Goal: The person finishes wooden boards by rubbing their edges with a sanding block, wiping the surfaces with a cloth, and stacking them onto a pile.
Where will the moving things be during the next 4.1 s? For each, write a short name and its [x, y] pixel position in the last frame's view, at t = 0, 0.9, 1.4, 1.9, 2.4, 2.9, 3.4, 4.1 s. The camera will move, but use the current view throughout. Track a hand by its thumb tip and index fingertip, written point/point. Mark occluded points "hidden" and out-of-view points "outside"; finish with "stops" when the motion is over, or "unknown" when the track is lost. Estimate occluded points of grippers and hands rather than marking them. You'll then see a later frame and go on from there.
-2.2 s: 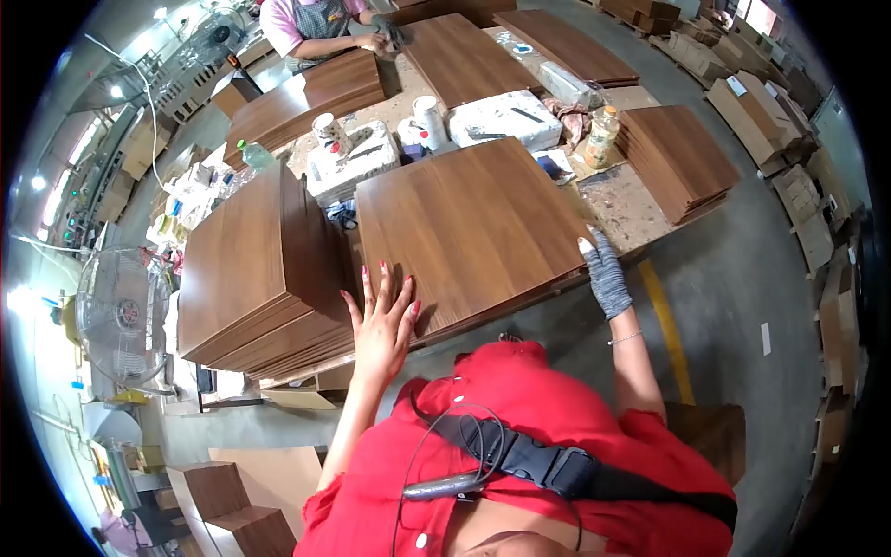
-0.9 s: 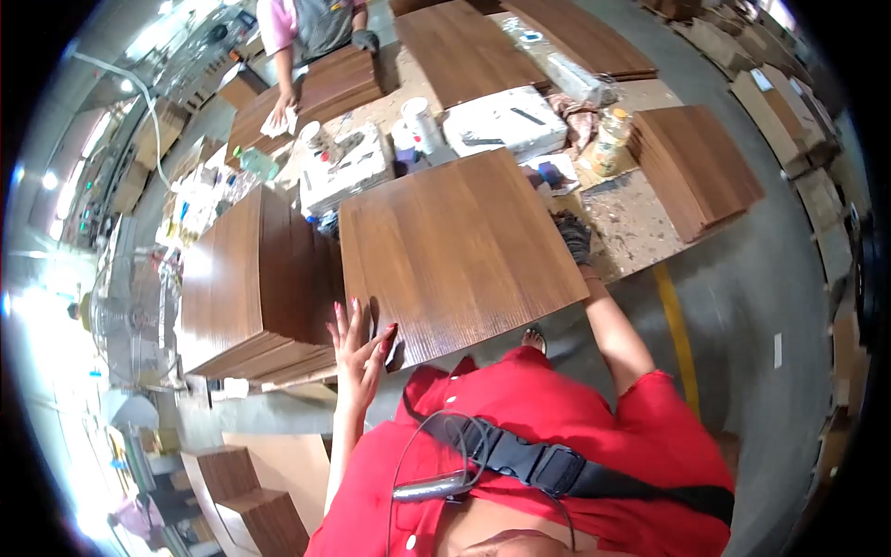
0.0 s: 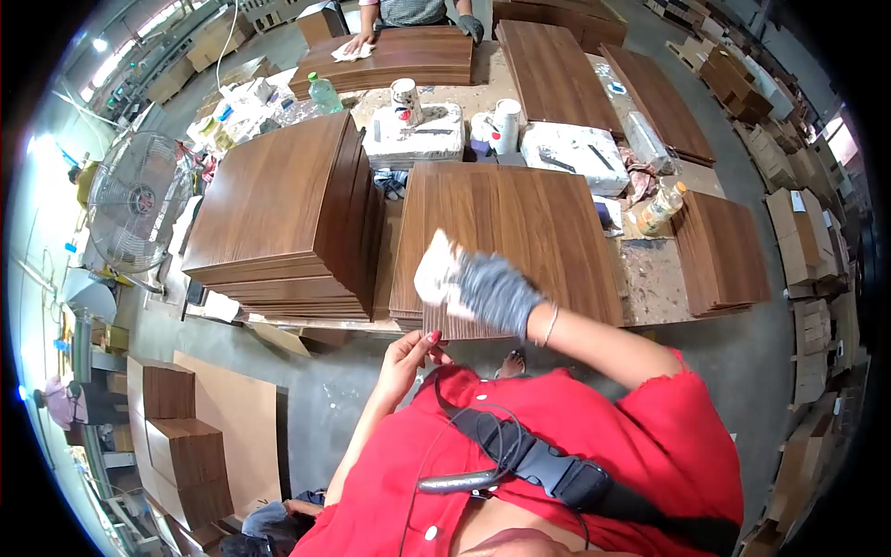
white wiping cloth: [441, 272] [421, 204] [434, 306] [474, 294] [458, 301] [542, 270] [452, 190] [599, 191]
left hand: [430, 336]/[440, 347] [425, 335]/[444, 342] [423, 341]/[429, 340] [395, 345]/[409, 342] [375, 301]/[410, 306] [491, 296]/[471, 258] [494, 298]/[480, 258] [471, 341]/[455, 289]
right hand: [456, 304]/[448, 274] [421, 230]/[424, 211] [453, 330]/[441, 314] [486, 315]/[480, 300] [465, 333]/[457, 309] [532, 297]/[542, 272] [440, 213]/[444, 196] [586, 182]/[583, 173]

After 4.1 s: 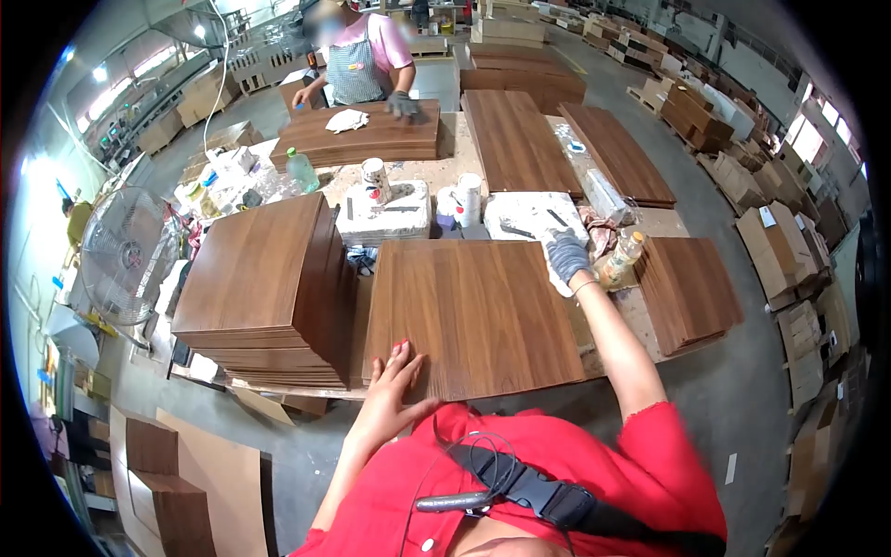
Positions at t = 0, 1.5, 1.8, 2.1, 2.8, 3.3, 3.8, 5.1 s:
brown wooden board: [476, 315] [483, 327] [483, 322] [483, 314] [485, 312] [492, 314] [484, 316] [521, 279]
white wiping cloth: [557, 253] [485, 364] [596, 345] [568, 326] [566, 310] [596, 338] [574, 312] [630, 235]
left hand: [436, 403]/[419, 358] [422, 376]/[424, 344] [464, 406]/[443, 346] [477, 393]/[499, 344] [477, 391]/[502, 344] [429, 387]/[417, 367] [409, 385]/[412, 398] [422, 271]/[431, 264]
right hand: [543, 247]/[541, 238] [482, 394]/[485, 378] [591, 352]/[592, 338] [567, 349]/[564, 326] [576, 332]/[571, 310] [604, 337]/[600, 326] [570, 301]/[563, 290] [622, 248]/[616, 244]

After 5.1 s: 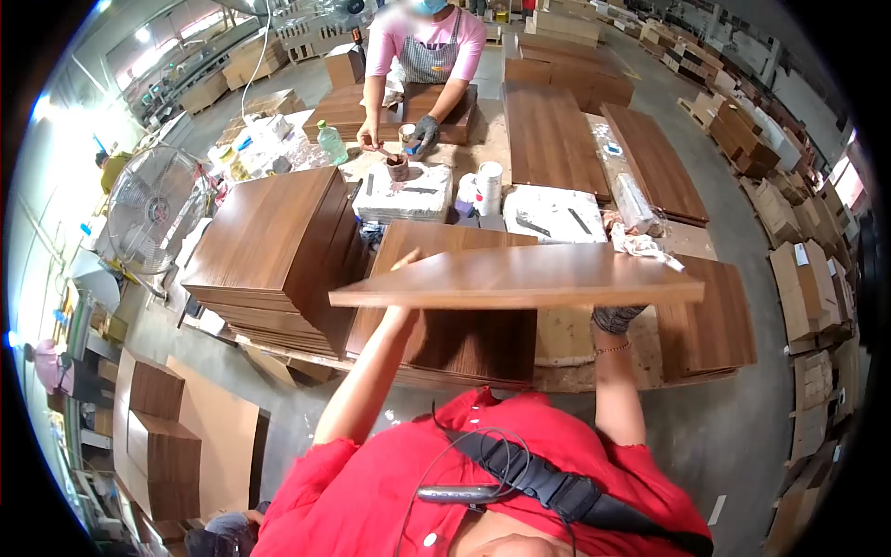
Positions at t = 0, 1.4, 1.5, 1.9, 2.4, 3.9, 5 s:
brown wooden board: [515, 276] [200, 246] [177, 256] [119, 296] [107, 300] [106, 272] [468, 311]
white wiping cloth: [640, 246] [452, 313] [365, 334] [477, 248] [355, 270] [439, 331] [596, 371]
left hand: [416, 254]/[428, 248] [179, 352]/[183, 351] [164, 358]/[168, 357] [122, 385]/[127, 379] [119, 399]/[122, 392] [118, 373]/[117, 360] [387, 316]/[398, 318]
right hand: [630, 259]/[624, 254] [450, 342]/[449, 314] [382, 355]/[375, 342] [472, 243]/[460, 244] [355, 280]/[340, 275] [432, 365]/[437, 343] [603, 385]/[601, 366]

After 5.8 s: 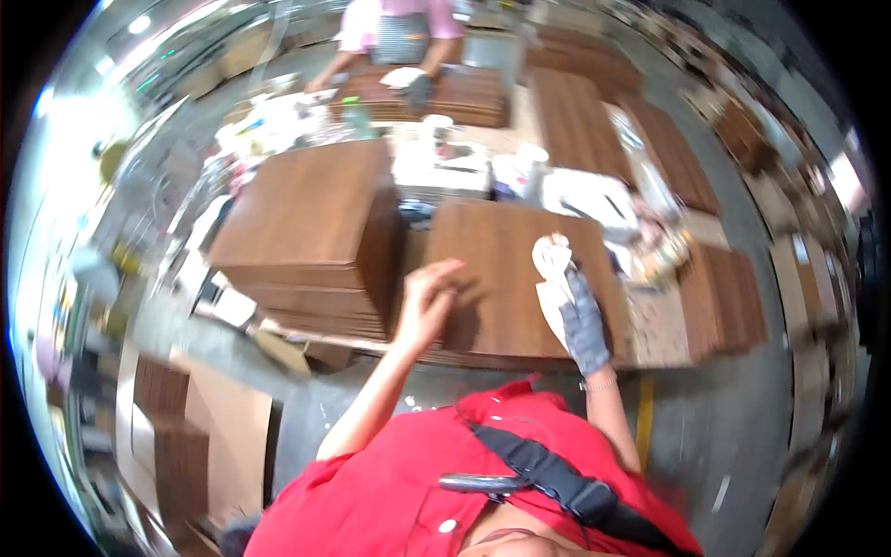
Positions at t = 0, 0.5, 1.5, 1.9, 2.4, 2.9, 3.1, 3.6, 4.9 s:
white wiping cloth: [554, 267] [518, 281] [524, 283] [522, 283] [539, 278] [707, 226] [694, 222] [677, 238] [699, 240]
left hand: [448, 295]/[457, 266] [476, 481]/[501, 492] unknown
right hand: [560, 301]/[564, 273] [526, 320]/[526, 289] [526, 310]/[529, 283] [523, 312]/[528, 283] [550, 299]/[545, 277] [708, 216]/[706, 207] [692, 221]/[694, 207] [676, 236]/[680, 224] [703, 233]/[708, 225]

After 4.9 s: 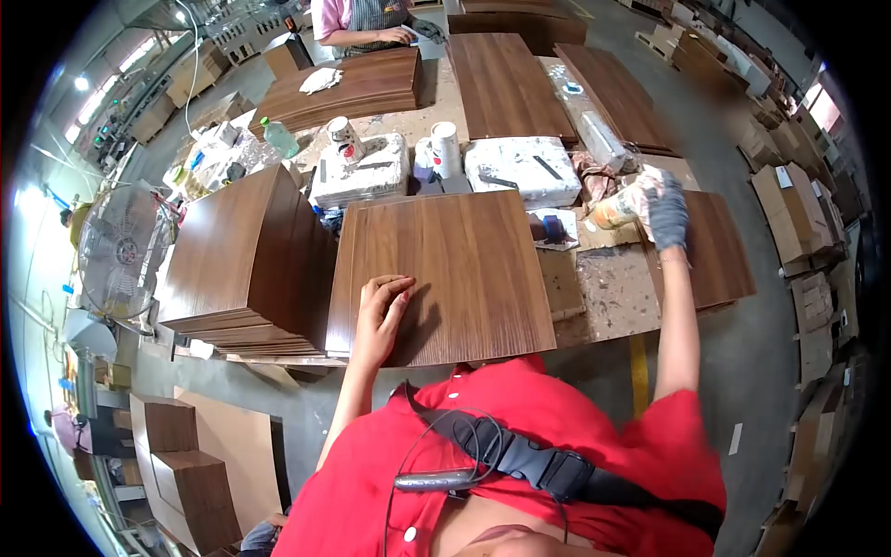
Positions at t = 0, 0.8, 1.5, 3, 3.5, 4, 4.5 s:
white wiping cloth: [645, 195] [619, 178] [485, 211] [385, 292] [524, 351] [462, 303] [395, 291]
left hand: [404, 297]/[408, 285] [348, 333]/[339, 309] [353, 352]/[342, 327] [357, 370]/[337, 330] [340, 368]/[318, 333] [371, 383]/[352, 336] [357, 379]/[361, 361]
right hand: [648, 186]/[655, 174] [620, 167]/[621, 154] [461, 207]/[477, 201] [373, 328]/[370, 296] [508, 359]/[508, 332] [442, 329]/[445, 303] [393, 322]/[391, 291]

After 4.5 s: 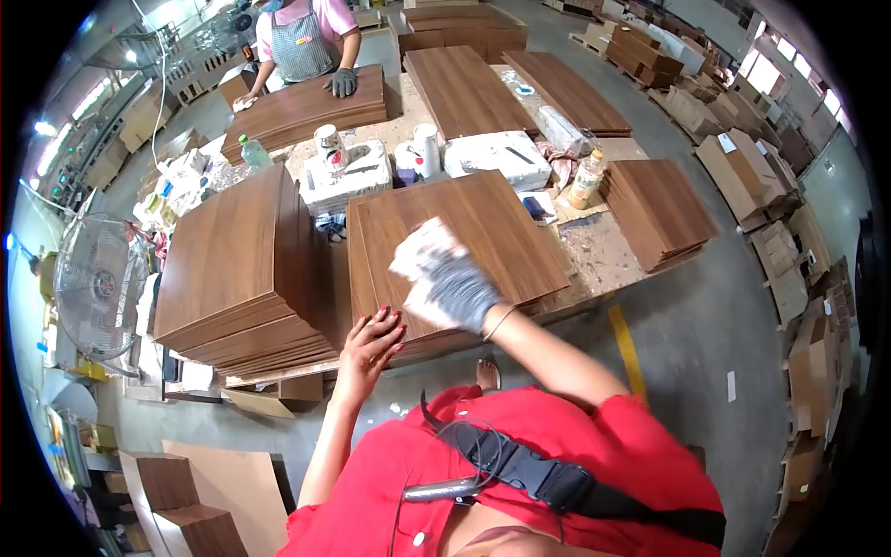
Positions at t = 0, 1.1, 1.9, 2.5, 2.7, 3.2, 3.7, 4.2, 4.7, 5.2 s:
brown wooden board: [457, 251] [450, 246] [440, 237] [442, 241] [440, 246] [449, 249] [461, 247] stops
white wiping cloth: [425, 256] [409, 201] [353, 241] [405, 219] [385, 241] [376, 297] [429, 288] [485, 230] [478, 170] [451, 168]
left hand: [399, 350]/[402, 329] [434, 282]/[408, 252] [376, 275]/[340, 259] [331, 345]/[353, 341] [356, 334]/[406, 346] [371, 330]/[400, 346] [388, 327]/[404, 341] [358, 310]/[378, 325] [428, 269]/[395, 248] [425, 268]/[394, 249]
right hand: [426, 286]/[420, 258] [419, 216]/[409, 202] [367, 260]/[354, 247] [413, 257]/[395, 241] [400, 275]/[385, 260] [400, 327]/[381, 303] [443, 312]/[429, 289] [502, 259]/[489, 241] [465, 179]/[460, 170] [444, 188]/[435, 174]

